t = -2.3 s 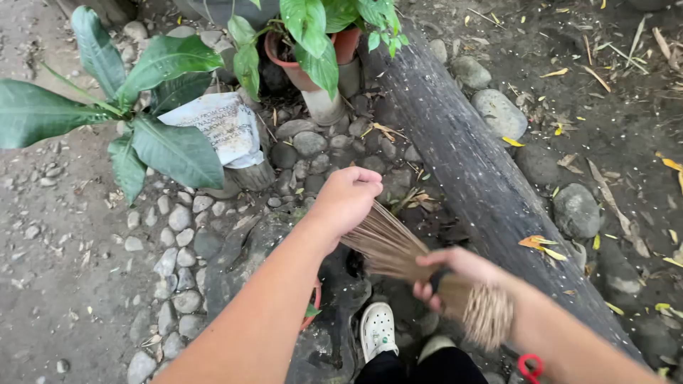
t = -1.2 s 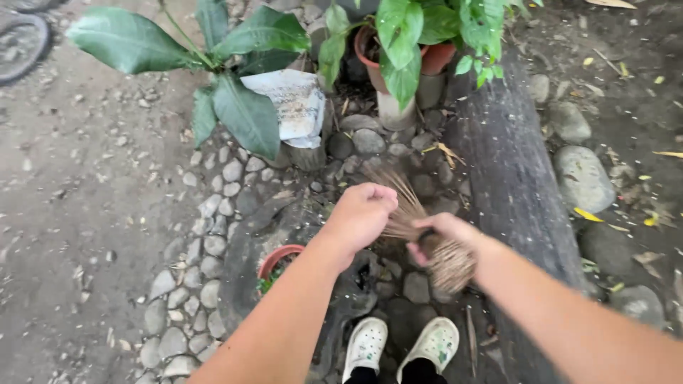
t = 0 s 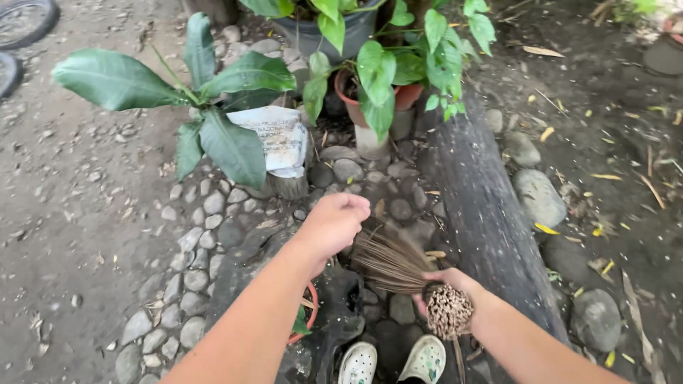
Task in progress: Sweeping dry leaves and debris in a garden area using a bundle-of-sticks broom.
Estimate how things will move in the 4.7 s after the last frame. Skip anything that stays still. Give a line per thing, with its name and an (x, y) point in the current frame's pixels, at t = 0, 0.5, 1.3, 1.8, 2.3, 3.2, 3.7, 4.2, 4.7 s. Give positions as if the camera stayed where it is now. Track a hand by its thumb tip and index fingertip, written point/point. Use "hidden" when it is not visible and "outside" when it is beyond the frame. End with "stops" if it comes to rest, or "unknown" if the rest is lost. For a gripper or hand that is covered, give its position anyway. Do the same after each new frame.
bundle-of-sticks broom: (416, 275) (452, 330) outside hidden hidden hidden hidden hidden hidden
left hand: (366, 211)/(371, 211) (405, 258)/(410, 255) outside unknown
right hand: (423, 276)/(417, 290) (446, 315)/(442, 323) outside unknown

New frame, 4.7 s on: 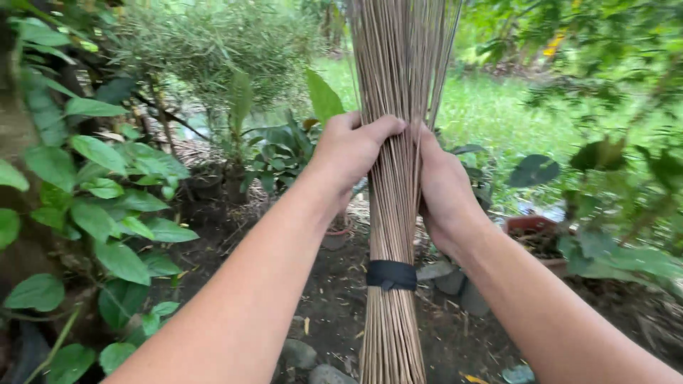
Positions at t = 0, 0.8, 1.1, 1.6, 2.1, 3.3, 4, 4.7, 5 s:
bundle-of-sticks broom: (395, 192) (405, 122) (408, 113) (319, 101) (268, 124) (199, 160) (129, 176) (116, 227) (80, 237)
left hand: (396, 122)/(392, 125) (404, 86)/(398, 93) (404, 75)/(396, 80) (310, 71)/(306, 79) (245, 99)/(243, 108) (174, 163)/(165, 177) (131, 185)/(128, 193) (138, 207)/(135, 218) (131, 201)/(127, 211)
right hand: (420, 126)/(390, 143) (411, 89)/(399, 107) (418, 97)/(413, 106) (319, 87)/(312, 93) (272, 102)/(264, 126) (189, 145)/(199, 154) (147, 174)/(143, 182) (123, 220)/(124, 221) (97, 239)/(93, 242)

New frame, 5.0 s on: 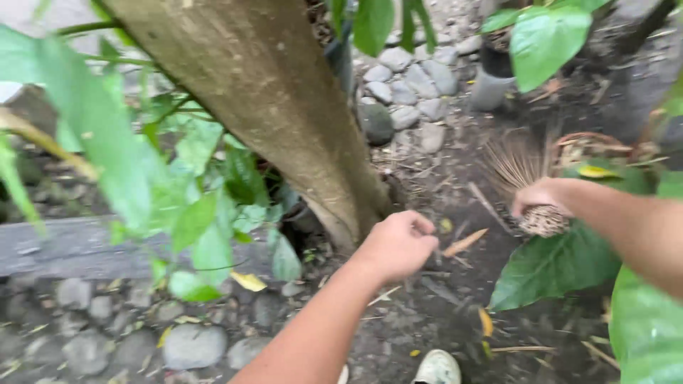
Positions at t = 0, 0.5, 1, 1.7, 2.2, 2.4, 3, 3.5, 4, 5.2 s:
bundle-of-sticks broom: (530, 190) (558, 252) (598, 323) outside outside outside outside outside outside outside
left hand: (432, 242)/(426, 231) (428, 257)/(419, 245) (425, 297)/(418, 285) outside/(487, 370) outside outside outside outside outside outside
right hand: (509, 210)/(519, 208) (547, 276)/(560, 266) (558, 314)/(568, 315) outside outside outside outside outside outside outside

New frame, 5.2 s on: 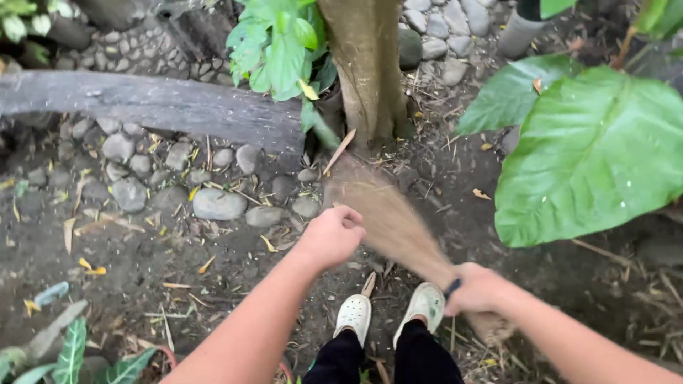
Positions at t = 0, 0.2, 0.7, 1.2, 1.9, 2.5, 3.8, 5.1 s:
bundle-of-sticks broom: (411, 245) (499, 261) (371, 201) (294, 217) (285, 163) (211, 168) hidden hidden
left hand: (361, 232)/(356, 221) (354, 235)/(348, 225) (324, 202)/(320, 199) (251, 197)/(249, 195) (210, 207)/(206, 211) (209, 224)/(200, 238) unknown
right hand: (449, 313)/(448, 288) (475, 275)/(480, 269) (427, 232)/(411, 211) (348, 212)/(333, 206) (341, 161)/(326, 157) (225, 173)/(237, 169) unknown

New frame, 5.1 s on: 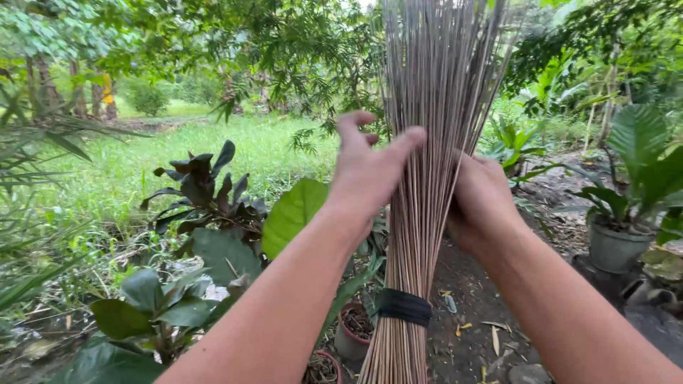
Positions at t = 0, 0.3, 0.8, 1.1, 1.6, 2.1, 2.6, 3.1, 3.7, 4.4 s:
bundle-of-sticks broom: (422, 203) (427, 206) (420, 202) (421, 211) (388, 301) outside outside outside outside outside
left hand: (416, 132)/(370, 118) (416, 156)/(415, 165) (406, 144)/(405, 151) (397, 152)/(394, 167) (357, 222)/(362, 235) (351, 368)/(355, 371) outside outside outside (399, 354)/(397, 362)
right hand: (440, 148)/(424, 156) (441, 160)/(425, 178) (432, 183)/(422, 195) (437, 206)/(429, 221) (431, 301)/(381, 340) outside outside outside outside outside

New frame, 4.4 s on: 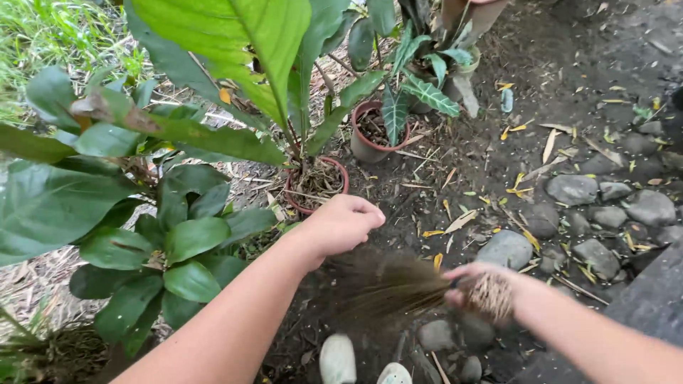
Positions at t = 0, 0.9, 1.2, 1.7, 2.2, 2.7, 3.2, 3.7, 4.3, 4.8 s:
bundle-of-sticks broom: (422, 290) (449, 220) (482, 163) (488, 157) (500, 161) (511, 119) (538, 84) (556, 158) (568, 118) (429, 357)
left hand: (382, 219)/(381, 224) (431, 118)/(430, 128) (467, 88)/(463, 100) (508, 62)/(502, 76) (505, 61)/(498, 73) (518, 47)/(513, 59) (530, 14)/(525, 27) (575, 58)/(568, 71) (581, 118)/(572, 129) (567, 208)/(557, 214)
right hand: (447, 278)/(450, 293) (446, 233)/(447, 243) (494, 155)/(494, 167) (497, 158)/(502, 169) (519, 155)/(517, 166) (519, 110)/(515, 122) (546, 82)/(539, 92) (548, 160)/(532, 159) (542, 118)/(530, 126) (423, 323)/(414, 327)

